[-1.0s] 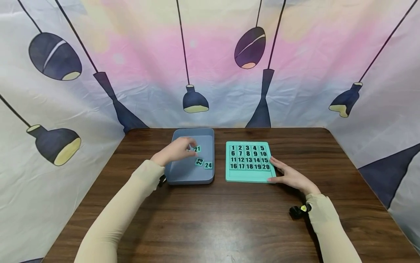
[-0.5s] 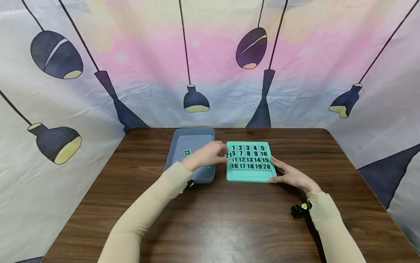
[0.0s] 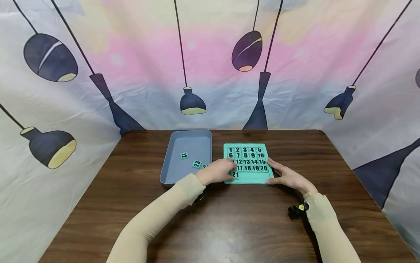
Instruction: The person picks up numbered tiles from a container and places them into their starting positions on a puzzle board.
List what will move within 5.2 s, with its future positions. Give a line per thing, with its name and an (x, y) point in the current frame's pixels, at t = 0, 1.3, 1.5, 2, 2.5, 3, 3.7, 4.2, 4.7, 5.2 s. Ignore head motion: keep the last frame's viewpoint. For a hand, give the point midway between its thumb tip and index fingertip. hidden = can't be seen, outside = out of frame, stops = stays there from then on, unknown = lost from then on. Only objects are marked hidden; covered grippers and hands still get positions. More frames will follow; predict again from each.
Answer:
teal number 22 tile: (184, 155) (184, 155) (184, 155) (184, 155) (184, 155) (185, 155) (187, 155) (190, 154) (200, 145) (227, 149)
left hand: (231, 176) (226, 176) (225, 175) (213, 149) (190, 143) (181, 151) (182, 156) (185, 153) (195, 145) (223, 151)

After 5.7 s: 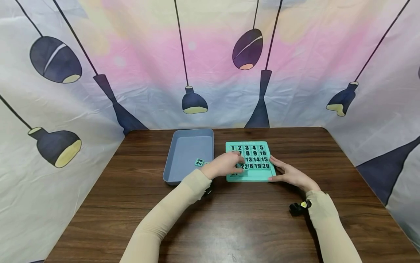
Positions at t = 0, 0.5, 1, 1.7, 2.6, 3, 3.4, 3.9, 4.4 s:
left hand: (240, 168) (239, 175) (237, 174) (240, 176) (204, 154) (197, 161) (193, 167) (192, 164) (188, 160)

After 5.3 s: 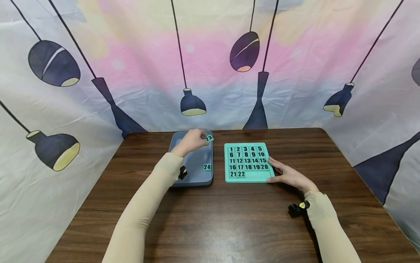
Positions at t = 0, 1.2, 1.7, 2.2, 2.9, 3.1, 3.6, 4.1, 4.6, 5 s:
teal number 23 tile: (209, 138) (256, 169) (249, 172) stops
left hand: (203, 140) (251, 170) (244, 172) (245, 174) (245, 175) (244, 174) (234, 154) (212, 144) (202, 159) (201, 170)

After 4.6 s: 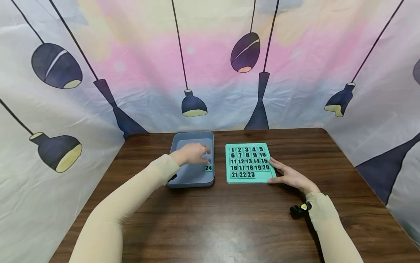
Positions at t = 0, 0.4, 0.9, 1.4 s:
teal number 24 tile: (208, 168) (208, 169) (207, 158) (232, 151)
left hand: (204, 160) (202, 171) (201, 160) (227, 153)

